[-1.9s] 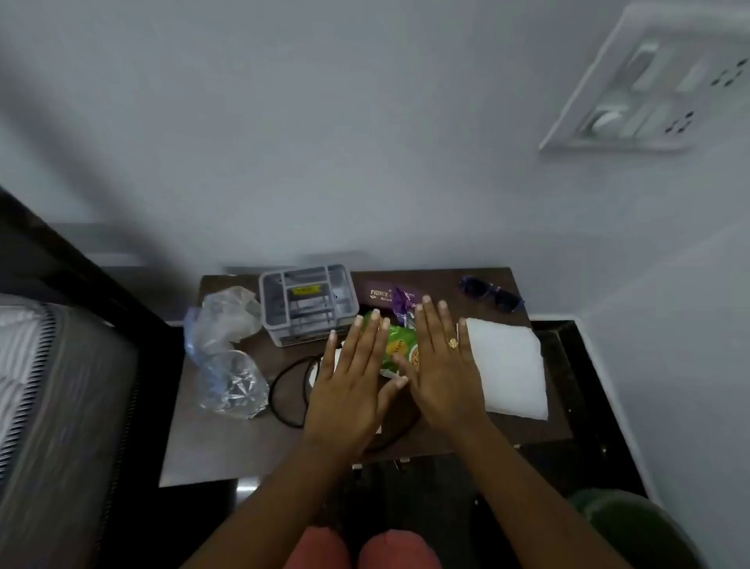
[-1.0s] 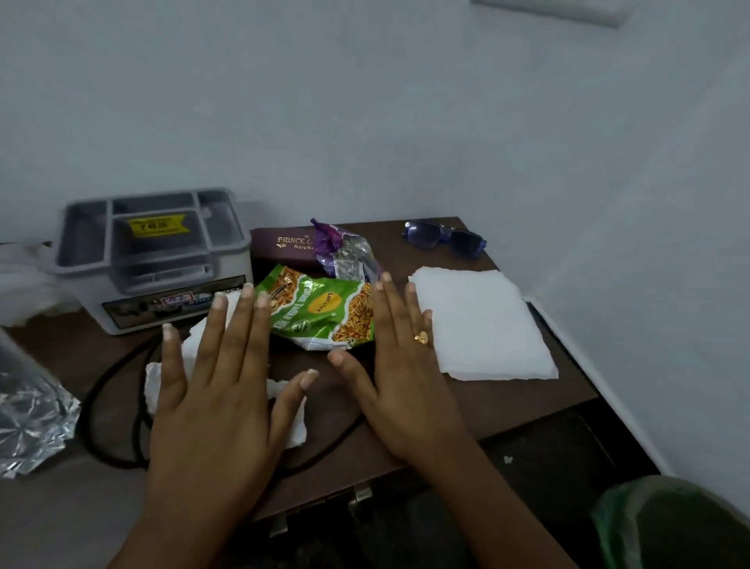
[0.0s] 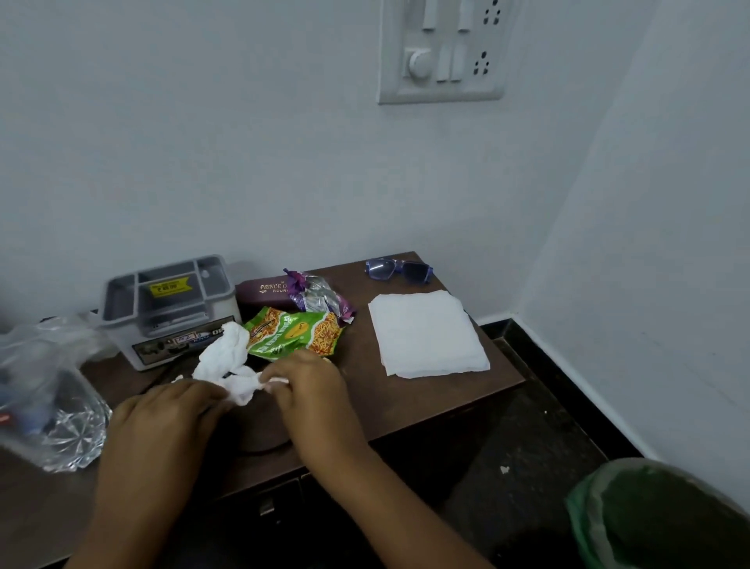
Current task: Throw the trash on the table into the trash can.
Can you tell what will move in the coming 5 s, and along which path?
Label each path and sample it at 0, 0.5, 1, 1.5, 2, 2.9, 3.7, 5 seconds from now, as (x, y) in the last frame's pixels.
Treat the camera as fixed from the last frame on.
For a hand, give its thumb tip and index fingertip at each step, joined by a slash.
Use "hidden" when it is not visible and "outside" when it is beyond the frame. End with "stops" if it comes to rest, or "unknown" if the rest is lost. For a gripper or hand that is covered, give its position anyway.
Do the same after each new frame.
crumpled white tissue: (243, 384) (260, 347) (737, 523) hidden hidden hidden hidden hidden
crumpled white tissue: (224, 348) (224, 348) (224, 348) (224, 348) (232, 345) (336, 383) hidden hidden
green snack packet: (293, 332) (293, 332) (293, 332) (293, 332) (293, 332) (293, 332) (293, 332) (445, 402)
left hand: (228, 417)/(224, 420) (236, 327)/(249, 313) (688, 553)/(740, 521) (517, 454)/(535, 423) (236, 364)/(225, 329) (339, 401)/(352, 394) (531, 451)/(520, 408) (407, 425)/(402, 410)
right hand: (270, 379)/(260, 374) (267, 339)/(251, 330) (717, 515)/(714, 498) (608, 460)/(617, 454) (244, 385)/(243, 339) (336, 391)/(340, 386) (601, 460)/(597, 440) (497, 433)/(503, 403)

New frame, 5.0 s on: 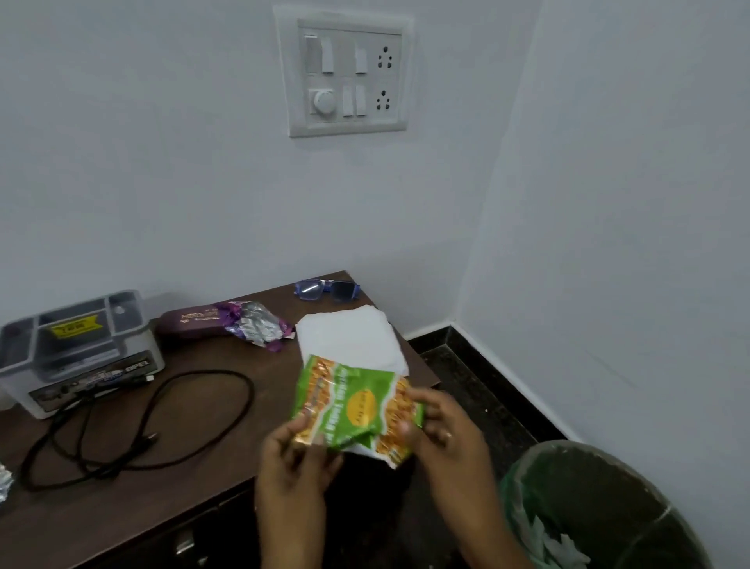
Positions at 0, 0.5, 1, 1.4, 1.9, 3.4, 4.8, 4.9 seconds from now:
green snack packet: (357, 409) (619, 523) hidden hidden hidden hidden hidden hidden
purple and silver foil wrapper: (258, 324) (258, 324) (258, 324) (258, 324) (233, 311) hidden hidden hidden
left hand: (322, 436)/(314, 422) (585, 524)/(575, 473) (391, 377)/(397, 366) (234, 347)/(248, 338) (246, 333)/(256, 314) (392, 421)/(387, 399) outside outside

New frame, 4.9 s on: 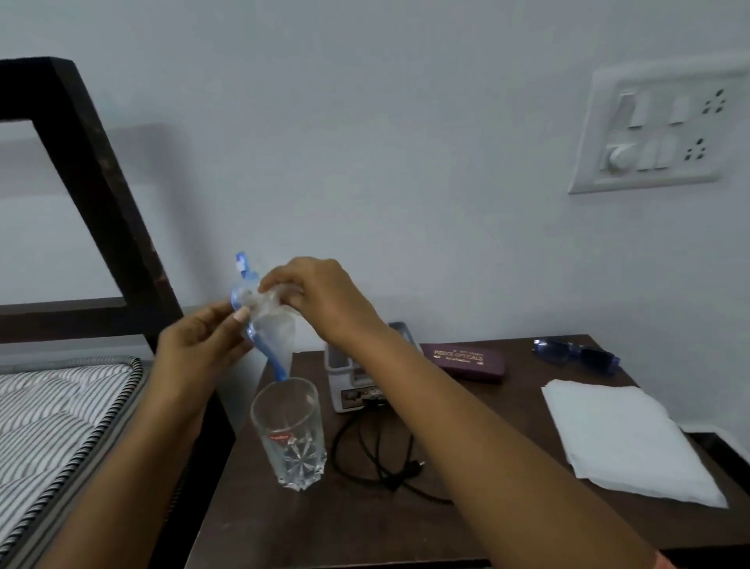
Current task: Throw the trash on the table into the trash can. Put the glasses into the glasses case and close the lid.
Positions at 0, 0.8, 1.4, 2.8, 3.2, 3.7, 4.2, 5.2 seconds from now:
clear plastic bag with blue strip: (265, 317) outside outside hidden hidden hidden hidden hidden
maroon glasses case: (462, 361) (462, 361) (462, 361) (450, 358) (471, 363) (476, 500) (468, 499) (471, 489)
left hand: (249, 308)/(260, 295) outside outside (406, 495)/(396, 477) (407, 489)/(397, 477) (416, 525)/(427, 459) (459, 544)/(434, 451) (437, 525)/(422, 444)

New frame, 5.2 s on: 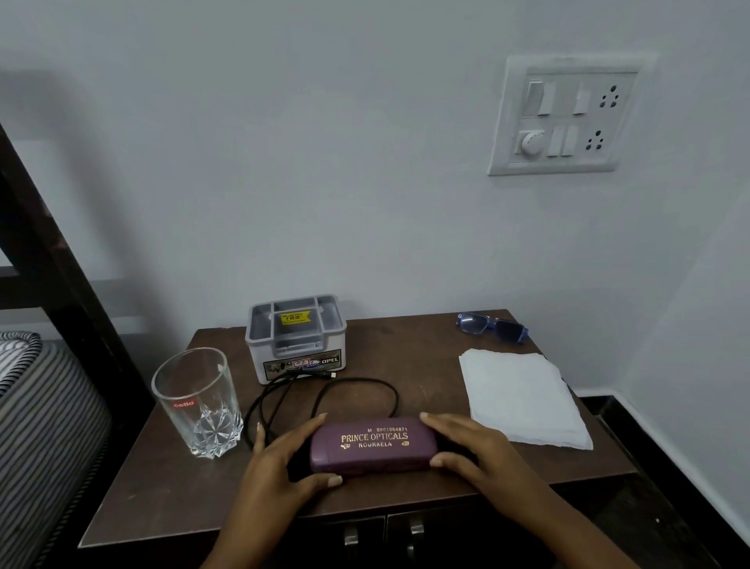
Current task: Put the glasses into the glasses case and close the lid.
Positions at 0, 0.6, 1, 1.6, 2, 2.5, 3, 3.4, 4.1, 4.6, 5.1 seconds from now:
maroon glasses case: (374, 445) (363, 425) (364, 419) (371, 405) (371, 405) (371, 405) (371, 405) (371, 405) (367, 418) (367, 413) (366, 425)
blue sunglasses: (492, 326) (492, 326) (492, 326) (492, 326) (494, 327) (467, 301) (366, 408) (361, 425) stops
left hand: (344, 480)/(329, 406) (328, 469)/(311, 398) (343, 471)/(307, 389) (445, 330)/(445, 312) (451, 319)/(454, 310) (407, 301)/(419, 277) (305, 431)/(334, 381) (325, 443)/(324, 402) (337, 461)/(312, 385) (337, 459)/(323, 395) (336, 463)/(308, 382)
right hand: (427, 452)/(413, 409) (412, 370)/(416, 404) (412, 374)/(416, 397) (538, 337)/(538, 330) (533, 342)/(522, 327) (504, 321)/(489, 308) (411, 411)/(393, 407) (409, 422)/(394, 408) (424, 424)/(415, 419) (415, 390)/(414, 369) (417, 399)/(410, 400)

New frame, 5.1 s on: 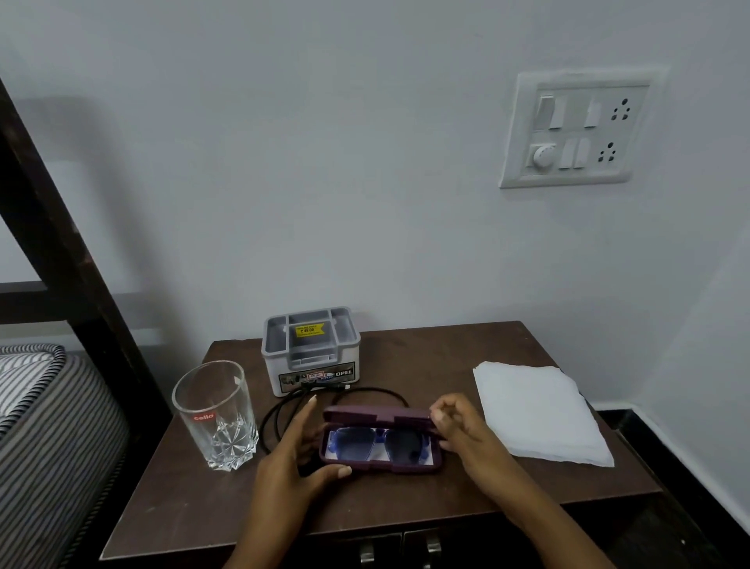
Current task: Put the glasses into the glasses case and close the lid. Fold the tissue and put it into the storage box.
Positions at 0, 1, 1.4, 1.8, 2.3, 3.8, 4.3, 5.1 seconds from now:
maroon glasses case: (382, 440) (380, 441) (391, 437) (455, 340) (466, 333) stops
stack of flat white tissues: (540, 413) (540, 413) (540, 413) (540, 413) (540, 413) (470, 452) (419, 453) (427, 452)
left hand: (352, 478)/(324, 395) (349, 471)/(347, 424) (364, 470)/(360, 419) (432, 359)/(420, 327) (445, 345)/(432, 322) (389, 441)/(387, 453) (355, 431)/(350, 438) (440, 457)/(420, 395)
right hand: (433, 413)/(425, 414) (421, 462)/(407, 423) (433, 454)/(421, 412) (490, 353)/(477, 323) (498, 345)/(485, 320) (442, 455)/(449, 438) (394, 456)/(402, 463) (444, 394)/(439, 389)

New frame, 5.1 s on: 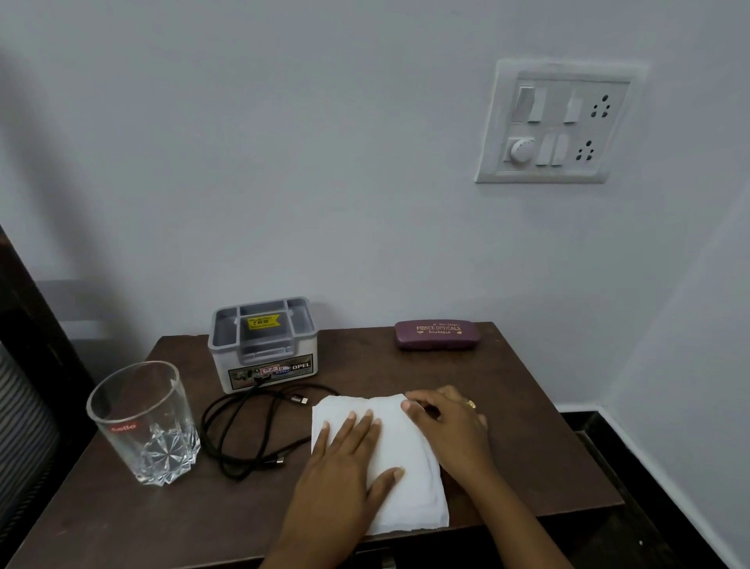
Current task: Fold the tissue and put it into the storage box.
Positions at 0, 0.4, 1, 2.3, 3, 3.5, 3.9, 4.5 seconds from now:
white tissue sheet: hidden hidden (386, 455) (385, 460) (384, 457) (383, 455) (389, 429) (386, 456)
left hand: (396, 472)/(381, 400) (394, 461)/(379, 401) (366, 411)/(365, 369) (375, 430)/(380, 425) (371, 423)/(387, 413) (400, 408)/(413, 377) (383, 424)/(384, 408) (342, 463)/(357, 450)
right hand: (407, 399)/(403, 393) (407, 409)/(408, 411) (410, 414)/(414, 397) (402, 399)/(403, 403) (405, 416)/(403, 402) (397, 420)/(394, 406) (413, 399)/(398, 395) (415, 441)/(399, 429)

